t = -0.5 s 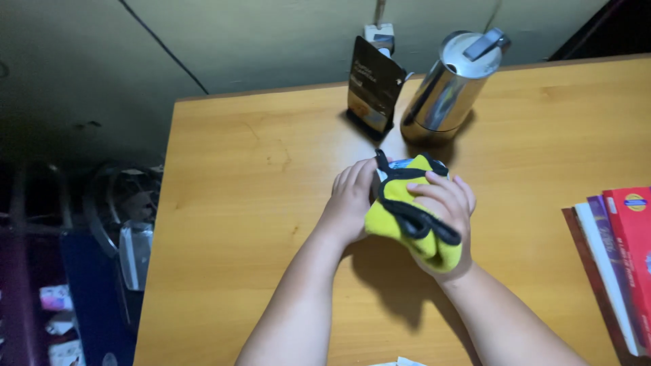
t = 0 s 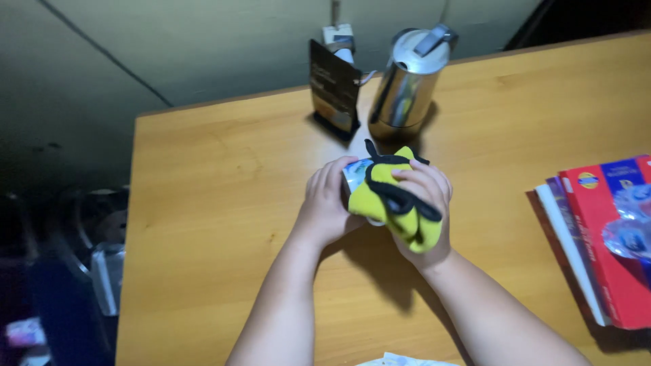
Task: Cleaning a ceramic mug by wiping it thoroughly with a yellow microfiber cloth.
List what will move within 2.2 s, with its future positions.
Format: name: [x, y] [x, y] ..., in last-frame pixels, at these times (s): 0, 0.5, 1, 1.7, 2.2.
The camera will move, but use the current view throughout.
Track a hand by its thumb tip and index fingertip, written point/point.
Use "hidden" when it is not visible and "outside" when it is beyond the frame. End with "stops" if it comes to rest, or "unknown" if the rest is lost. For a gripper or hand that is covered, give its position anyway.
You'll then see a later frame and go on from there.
yellow microfiber cloth with black trim: [397, 198] [424, 190] [375, 210] [375, 209] [427, 186]
left hand: [372, 217]/[355, 160] [371, 213]/[357, 160] [362, 204]/[346, 160] [367, 202]/[347, 158] [378, 205]/[359, 157]
right hand: [376, 206]/[386, 182] [403, 191]/[409, 169] [366, 221]/[378, 199] [366, 220]/[378, 197] [407, 185]/[421, 164]

